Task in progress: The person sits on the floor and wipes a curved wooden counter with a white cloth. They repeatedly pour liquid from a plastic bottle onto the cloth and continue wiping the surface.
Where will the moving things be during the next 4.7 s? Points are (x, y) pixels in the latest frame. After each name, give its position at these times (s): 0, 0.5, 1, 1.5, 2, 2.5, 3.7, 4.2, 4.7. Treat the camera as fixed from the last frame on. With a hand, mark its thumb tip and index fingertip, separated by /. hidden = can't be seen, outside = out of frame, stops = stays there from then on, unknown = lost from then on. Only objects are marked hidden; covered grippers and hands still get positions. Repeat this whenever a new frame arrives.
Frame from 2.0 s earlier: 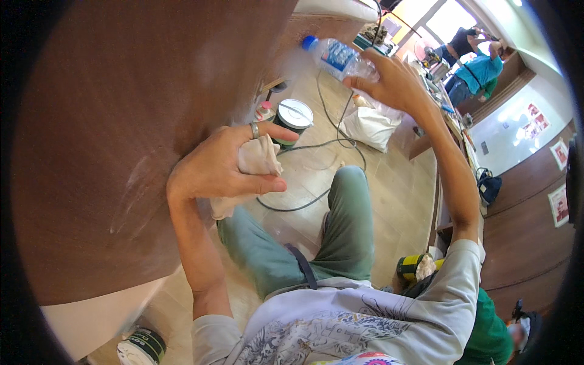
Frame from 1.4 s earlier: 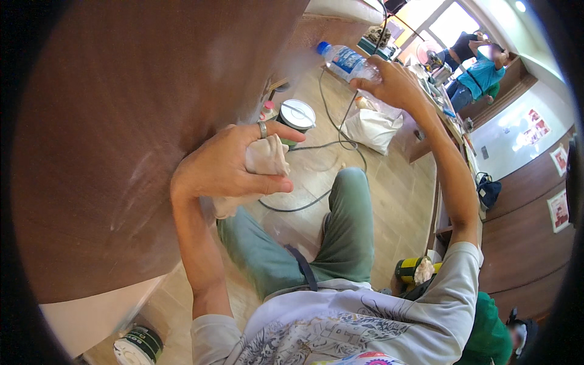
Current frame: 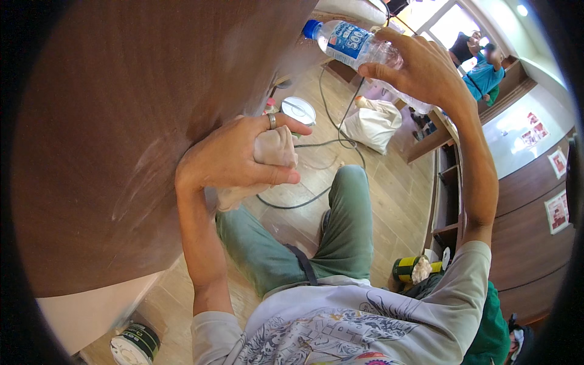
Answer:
clear plastic bottle with blue cap: (363, 50) (371, 52) (382, 48) (378, 50) (381, 49) (375, 55) (303, 132) (264, 143) (244, 161)
white cloth: (269, 157) (265, 156) (266, 157) (265, 159) (266, 159) (253, 164) (249, 161) (264, 150) (259, 143)
left hand: (296, 181)/(304, 135) (290, 185)/(300, 137) (293, 187)/(302, 140) (291, 192)/(301, 139) (290, 191)/(300, 140) (277, 189)/(287, 140) (276, 189)/(256, 141) (275, 185)/(259, 131) (264, 165)/(250, 118)
right hand: (358, 77)/(379, 37) (365, 69)/(380, 57) (375, 64)/(389, 46) (372, 68)/(385, 44) (373, 67)/(387, 47) (362, 70)/(375, 54) (284, 146)/(298, 132) (254, 161)/(256, 144) (238, 176)/(236, 159)

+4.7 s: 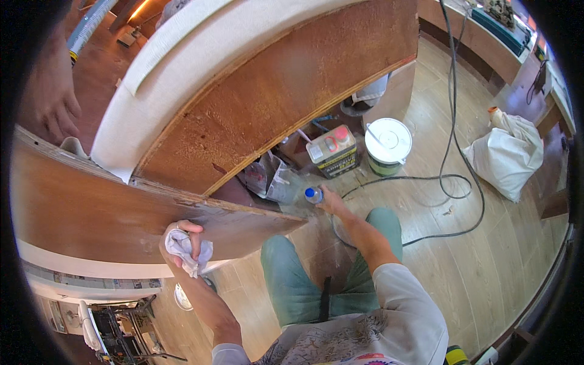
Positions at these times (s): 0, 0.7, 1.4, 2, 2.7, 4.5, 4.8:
white cloth: (188, 250) (207, 252) (345, 181) (345, 184) (387, 47) (363, 70) (386, 43)
left hand: (176, 268)/(196, 225) (208, 259)/(217, 221) (335, 178)/(335, 164) (337, 147)/(330, 145) (59, 128)/(59, 118) unknown
right hand: (315, 206)/(318, 187) (332, 178)/(339, 168) (365, 175)/(367, 168) (345, 166)/(365, 138) (375, 46)/(395, 38) (385, 11)/(393, 10) outside

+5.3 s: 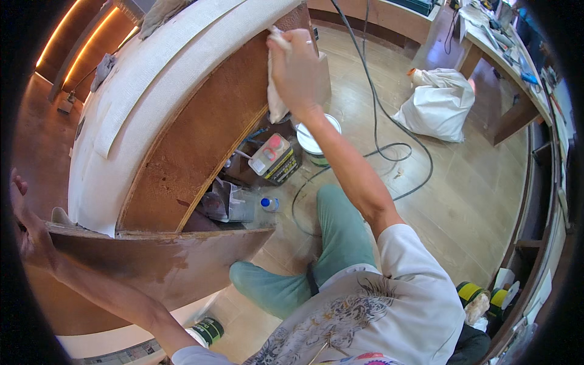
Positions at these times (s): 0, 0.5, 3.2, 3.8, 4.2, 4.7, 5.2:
white cloth: (276, 80) (301, 44) (289, 61) (305, 43) (301, 48) (295, 63) (288, 69)
right hand: (273, 43)/(282, 40) (309, 5)/(314, 5) (300, 15)/(307, 13) outside outside (296, 18)/(302, 14) (293, 20)/(299, 14)

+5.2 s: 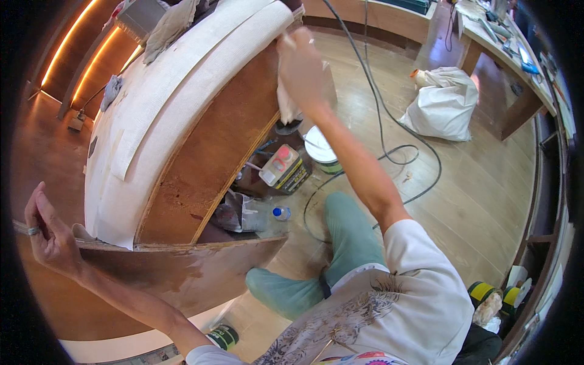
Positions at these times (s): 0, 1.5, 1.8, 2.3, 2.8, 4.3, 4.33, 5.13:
white cloth: (287, 87) (281, 94) (283, 89) (289, 80) (298, 54) (296, 56) (297, 58) (297, 65)
right hand: (286, 38)/(292, 32) (277, 44)/(284, 38) (285, 39)/(291, 36) (289, 31)/(293, 29) (301, 13)/(303, 15) (299, 13)/(305, 12) (301, 11)/(306, 9) (299, 20)/(305, 19)

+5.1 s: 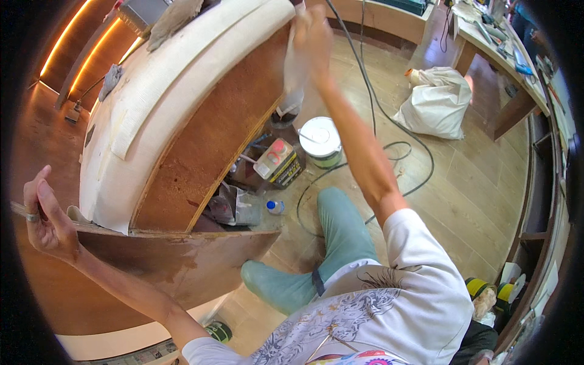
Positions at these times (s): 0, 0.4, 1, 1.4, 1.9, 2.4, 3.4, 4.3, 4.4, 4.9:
white cloth: (295, 59) (291, 69) (296, 57) (297, 59) (318, 67) (316, 58) (327, 70) (320, 153) (323, 156) (384, 212)
left hand: (41, 185)/(44, 167) (41, 185)/(45, 169) (40, 185)/(44, 171) (39, 178)/(44, 166) (44, 178)/(48, 171) (44, 167)/(48, 160) (44, 170)/(49, 160) (40, 169)/(46, 164) (42, 162)/(50, 158) (38, 167)/(44, 161)
right hand: (299, 17)/(305, 16) (291, 32)/(298, 26) (299, 15)/(302, 13) (299, 15)/(304, 18) (310, 33)/(309, 27) (310, 13)/(307, 14) (321, 29)/(318, 31) (321, 118)/(315, 117) (324, 121)/(319, 117) (382, 188)/(378, 195)

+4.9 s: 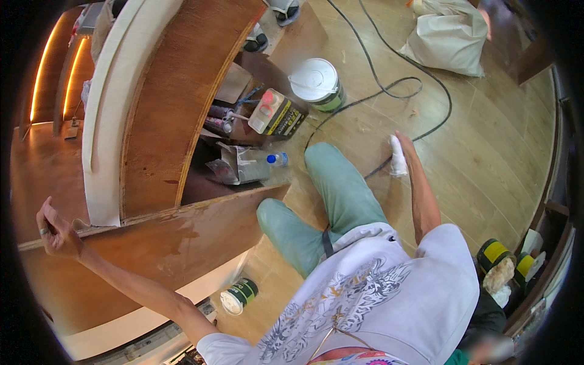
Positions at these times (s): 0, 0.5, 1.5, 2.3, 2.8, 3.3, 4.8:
white cloth: (398, 157) (356, 147) (228, 46) (239, 39) (254, 34) (248, 63) (215, 25)
left hand: (46, 207)/(49, 198) (64, 178)/(65, 171) (73, 227)/(70, 217) (74, 217)/(70, 205) (76, 218)/(71, 206) (72, 225)/(68, 212) (72, 229)/(68, 214)
right hand: (393, 131)/(390, 137) (365, 133)/(357, 133) (222, 14)/(225, 4) (236, 16)/(238, 5) (250, 2)/outside (243, 36)/(246, 28) outside

